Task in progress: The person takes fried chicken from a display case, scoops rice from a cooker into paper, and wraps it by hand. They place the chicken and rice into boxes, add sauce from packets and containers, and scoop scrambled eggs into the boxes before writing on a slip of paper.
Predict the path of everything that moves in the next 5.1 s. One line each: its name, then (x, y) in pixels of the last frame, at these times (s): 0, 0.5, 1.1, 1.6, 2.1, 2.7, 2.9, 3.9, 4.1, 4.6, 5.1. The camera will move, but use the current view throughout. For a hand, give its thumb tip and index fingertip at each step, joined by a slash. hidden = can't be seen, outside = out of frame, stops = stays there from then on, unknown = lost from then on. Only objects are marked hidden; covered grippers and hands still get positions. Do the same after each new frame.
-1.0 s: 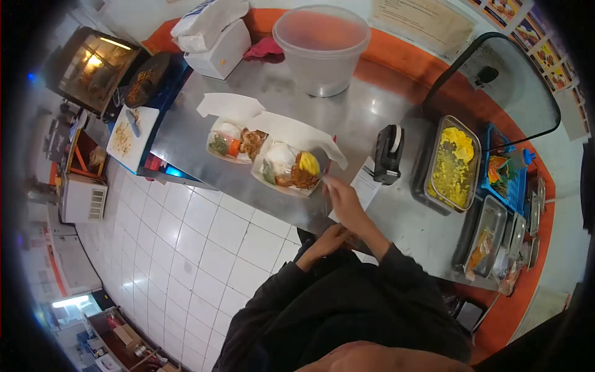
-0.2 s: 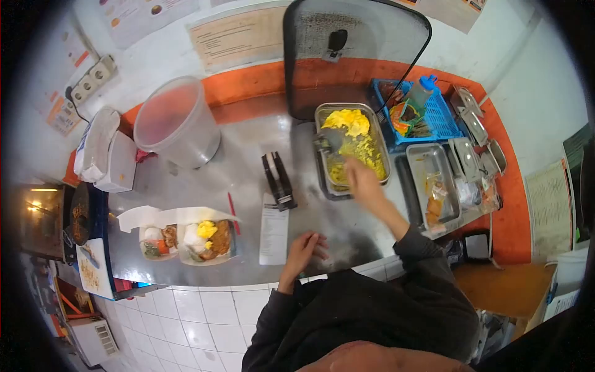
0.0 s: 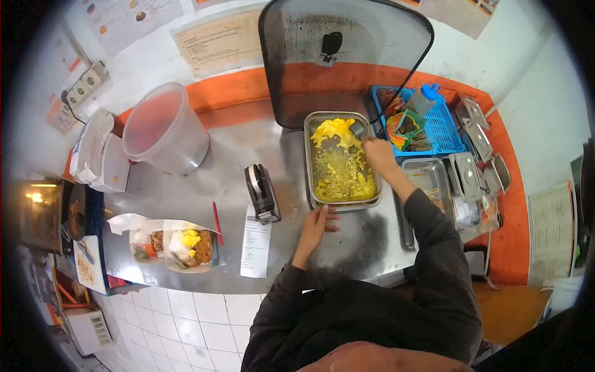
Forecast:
grey serving scoop: (361, 134) (330, 177) (331, 190) (323, 149) (328, 188) (190, 256) (159, 231) (355, 168) (331, 166) (336, 174) (336, 174)
red pen: (218, 223) (218, 223) (218, 223) (218, 223) (218, 223) (218, 223) (218, 223) (218, 223) (218, 223) (234, 238) (258, 257)
left hand: (325, 206)/(333, 211) (326, 200)/(333, 207) (324, 205)/(329, 207) (322, 202)/(328, 208) (320, 202)/(325, 206) (239, 289)/(253, 287) (196, 299)/(208, 298) (114, 244)/(108, 243) (122, 245)/(116, 242) (232, 296)/(236, 293) (239, 278)/(243, 268)
right hand: (365, 147)/(365, 139) (341, 190)/(340, 184) (341, 192)/(337, 187) (338, 161)/(331, 152) (340, 186)/(336, 189) (185, 266)/(184, 270) (160, 250)/(156, 242) (343, 187)/(345, 177) (312, 185)/(307, 172) (221, 215)/(215, 203) (252, 247)/(248, 242)

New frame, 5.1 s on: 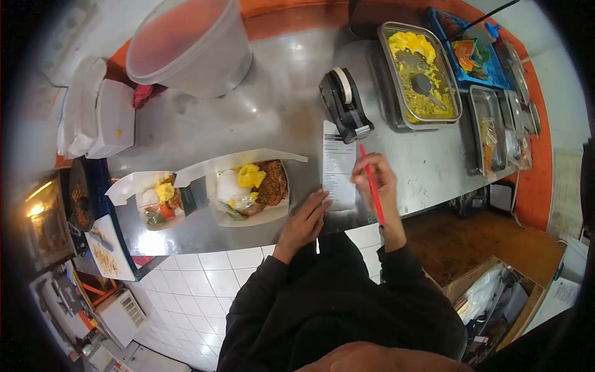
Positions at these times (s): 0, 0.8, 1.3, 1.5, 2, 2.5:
red pen: (372, 185) (354, 175) (358, 175) (359, 177) (359, 180) (358, 182)
right hand: (362, 172)/(355, 166) (338, 162)/(345, 164) (337, 164)/(347, 168) (340, 165)/(349, 169) (340, 169)/(348, 173) (339, 172)/(349, 176)

